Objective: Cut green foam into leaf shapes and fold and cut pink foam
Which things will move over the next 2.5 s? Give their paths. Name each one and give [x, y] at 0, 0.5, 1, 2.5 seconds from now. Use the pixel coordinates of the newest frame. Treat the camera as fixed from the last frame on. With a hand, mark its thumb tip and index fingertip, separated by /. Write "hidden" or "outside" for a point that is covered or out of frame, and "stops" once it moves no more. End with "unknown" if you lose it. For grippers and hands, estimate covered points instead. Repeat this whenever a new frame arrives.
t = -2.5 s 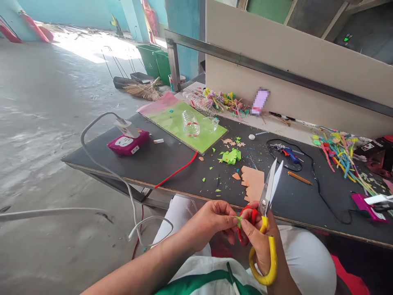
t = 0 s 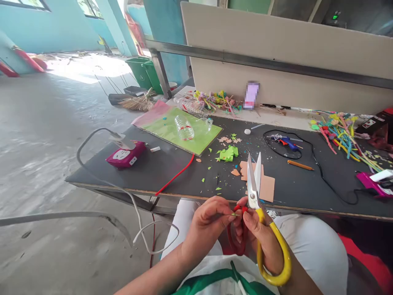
scissors with red and yellow handles: [255, 210] [260, 211] [263, 212] [241, 234]
small green foam star: [235, 215] [241, 226] [242, 221] [217, 203]
left hand: [233, 216]/[232, 218] [231, 233]/[245, 239] [237, 220]/[238, 222] [221, 204]/[215, 210]
right hand: [243, 211]/[240, 205] [242, 224]/[243, 209] [243, 221]/[249, 207] [231, 231]/[228, 235]

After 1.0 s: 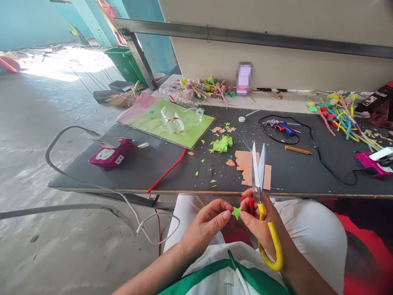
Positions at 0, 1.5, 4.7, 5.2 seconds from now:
scissors with red and yellow handles: [259, 202] [238, 224] hidden [233, 218]
small green foam star: [236, 212] [207, 197] [210, 195] [209, 194]
left hand: [230, 212]/[233, 214] [212, 198]/[206, 204] [210, 195]/[211, 207] [211, 195]/[211, 205]
right hand: [238, 212]/[243, 197] [228, 223]/[225, 226] unknown

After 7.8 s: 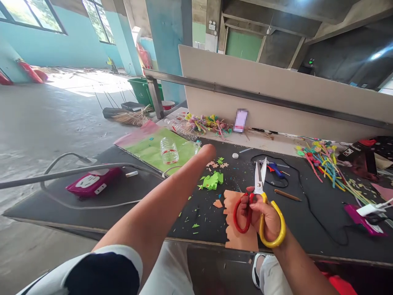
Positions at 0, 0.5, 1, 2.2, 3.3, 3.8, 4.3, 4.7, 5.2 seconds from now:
scissors with red and yellow handles: [259, 194] [254, 196] [257, 194] [284, 197] [265, 200] [256, 201] [252, 201] [251, 204] [245, 203]
jagged green foam piece: [212, 180] [212, 180] [212, 180] [212, 180] [212, 180] [212, 180] [212, 180] [215, 182] [218, 185]
larger peach-pink foam sheet: [242, 234] [242, 234] [242, 234] [243, 236] [241, 203] [243, 203] [237, 203] stops
smaller peach-pink foam sheet: [233, 203] [233, 203] [233, 203] [233, 203] [233, 203] [242, 197] hidden hidden hidden
right hand: [251, 206]/[252, 188] [248, 204]/[249, 191] [251, 202]/[251, 189] [277, 203]/[276, 190] [262, 202]/[260, 191] [257, 209]/[255, 195] [254, 214]/[253, 196] [256, 210]/[258, 193] [249, 200]/[247, 185]

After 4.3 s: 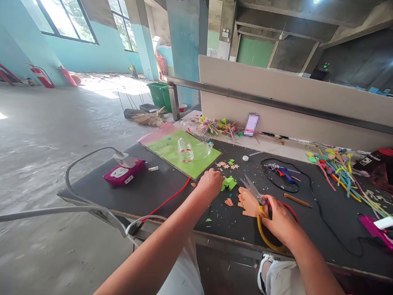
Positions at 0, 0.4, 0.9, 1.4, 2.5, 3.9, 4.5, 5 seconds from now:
jagged green foam piece: [229, 183] [228, 184] [227, 186] [228, 221] [221, 241] [223, 243] [218, 241] [212, 236]
right hand: [264, 214]/[263, 198] [266, 211]/[269, 195] [260, 200]/[259, 186] [249, 212]/[247, 212] [237, 226]/[241, 235] [237, 227]/[240, 232] [235, 230]/[237, 235] [230, 232]/[235, 240]

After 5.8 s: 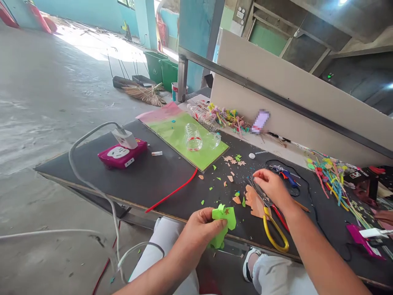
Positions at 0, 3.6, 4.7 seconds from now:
jagged green foam piece: [223, 224] [209, 195] [228, 275]
small peach-pink foam star: hidden [244, 162] [237, 255]
left hand: [230, 221]/[227, 225] [210, 194]/[204, 205] [242, 277]/[236, 272]
right hand: [254, 180]/[252, 179] [244, 159]/[246, 160] [241, 271]/[240, 257]

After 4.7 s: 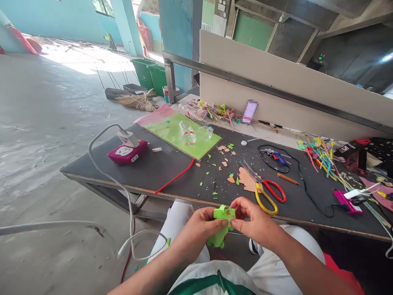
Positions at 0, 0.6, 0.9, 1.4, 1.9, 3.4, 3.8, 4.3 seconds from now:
jagged green foam piece: [222, 225] [224, 225] [229, 223] [233, 224] [232, 224] stops
small peach-pink foam star: [229, 213] [231, 215] [236, 219] [240, 219] [238, 221] stops
left hand: [230, 221]/[228, 223] [232, 222]/[230, 227] [236, 217]/[235, 223] [242, 222]/[239, 225] [239, 226]/[238, 226] [237, 219]/[235, 226] [236, 222]/[233, 223] [234, 216]/[230, 223]
right hand: [232, 223]/[231, 214] [230, 222]/[233, 220] [244, 207]/[238, 218] [240, 224]/[245, 223] [239, 222]/[243, 223] stops

